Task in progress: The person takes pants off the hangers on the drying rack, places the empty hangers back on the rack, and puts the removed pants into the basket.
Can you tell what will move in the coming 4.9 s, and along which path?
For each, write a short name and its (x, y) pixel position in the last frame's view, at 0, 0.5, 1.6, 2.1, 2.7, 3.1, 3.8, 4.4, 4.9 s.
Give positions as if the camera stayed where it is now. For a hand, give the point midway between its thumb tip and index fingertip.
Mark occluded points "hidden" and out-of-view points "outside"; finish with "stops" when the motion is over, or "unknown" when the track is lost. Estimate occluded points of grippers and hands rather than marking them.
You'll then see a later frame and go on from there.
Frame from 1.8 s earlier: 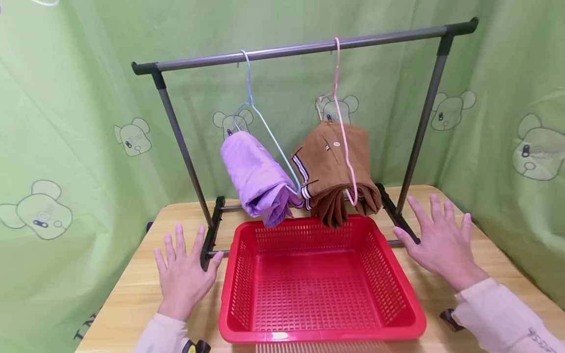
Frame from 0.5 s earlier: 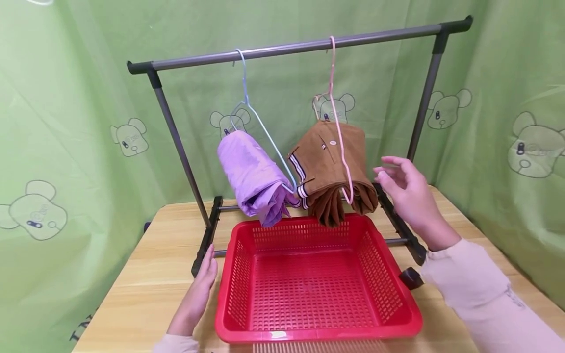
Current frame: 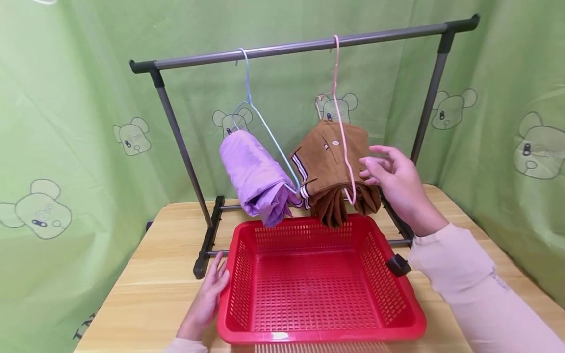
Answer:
pink wire hanger: (340, 121) (340, 121) (340, 121) (341, 121) (342, 120) (344, 119) (345, 115) (345, 109) (349, 105)
left hand: (239, 258) (244, 260) (244, 260) (244, 260) (244, 260) (245, 260) (249, 263) stops
right hand: (381, 153) (361, 153) (352, 156) (354, 153) (357, 152) (359, 150) (361, 147) (363, 142) (371, 140)

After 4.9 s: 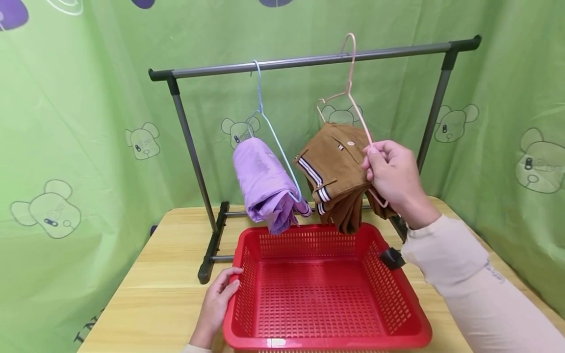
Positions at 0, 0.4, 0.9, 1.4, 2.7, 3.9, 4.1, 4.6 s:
pink wire hanger: (357, 116) (360, 113) (364, 114) (367, 115) (374, 120) (375, 126) (375, 128) (374, 131)
brown folded pants: (338, 174) (341, 172) (345, 173) (349, 176) (358, 186) (362, 194) stops
left hand: (255, 272) (256, 272) (251, 267) (249, 257) (270, 232) (320, 234) (326, 230) (339, 223)
right hand: (377, 150) (382, 150) (387, 152) (394, 154) (407, 166) (410, 173) (409, 176) (410, 178)

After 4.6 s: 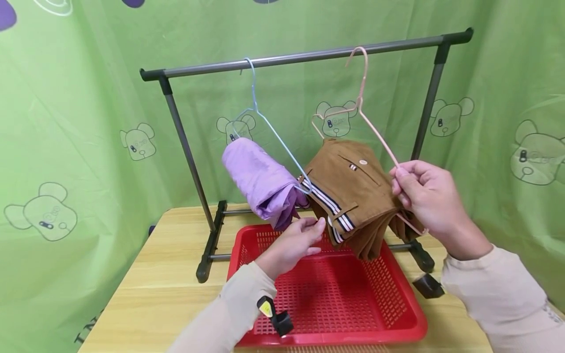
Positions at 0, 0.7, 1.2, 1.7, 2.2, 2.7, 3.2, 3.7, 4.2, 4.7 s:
pink wire hanger: (367, 127) (366, 130) (366, 131) (363, 132) (362, 135) stops
left hand: (335, 220) (330, 211) (338, 207) (336, 208) (334, 202) (344, 201) (353, 202) stops

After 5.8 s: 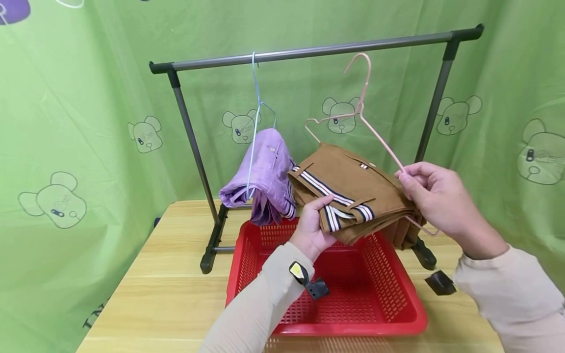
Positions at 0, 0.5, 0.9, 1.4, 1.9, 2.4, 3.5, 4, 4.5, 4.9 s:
pink wire hanger: (367, 134) (366, 137) (366, 138) (367, 137) (366, 139) (370, 140) (378, 147) (381, 149) (384, 150) (385, 150)
right hand: (407, 179) (404, 189) (413, 187) (417, 188) (417, 190) (419, 192) (420, 196) (422, 201) stops

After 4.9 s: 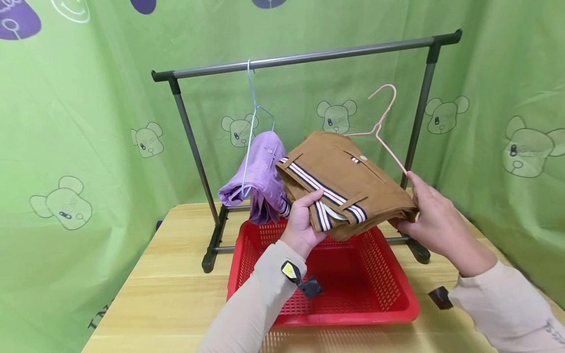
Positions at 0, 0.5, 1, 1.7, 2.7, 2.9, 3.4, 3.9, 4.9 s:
pink wire hanger: (375, 148) (377, 149) (379, 150) (377, 151) (380, 150) (380, 150) (387, 153) (387, 152) (380, 153)
brown folded pants: (344, 184) (343, 184) (344, 184) (343, 185) (342, 185) (342, 185) (333, 188) (331, 190) (340, 204)
left hand: (341, 188) (338, 190) (338, 189) (337, 189) (334, 190) (334, 190) (325, 186) (323, 187) (329, 199)
right hand: (414, 196) (413, 197) (416, 197) (418, 198) (422, 199) (423, 199) (432, 199) (430, 196) (432, 185)

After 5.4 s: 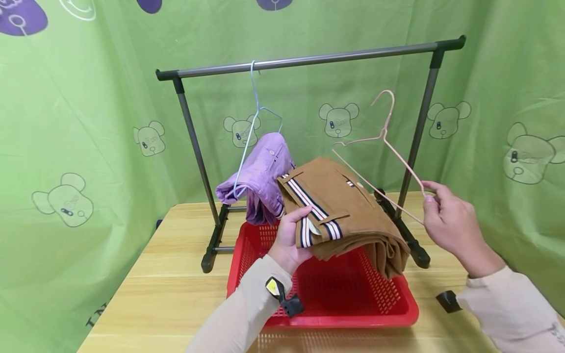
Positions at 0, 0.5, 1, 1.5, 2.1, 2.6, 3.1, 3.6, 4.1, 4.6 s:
brown folded pants: (343, 212) (343, 217) (344, 225) (343, 232) (346, 239) (345, 241) (341, 245) (332, 252) (327, 256) (322, 257)
left hand: (329, 205) (330, 209) (330, 214) (330, 219) (332, 224) (330, 226) (326, 229) (320, 237) (319, 249) (314, 255)

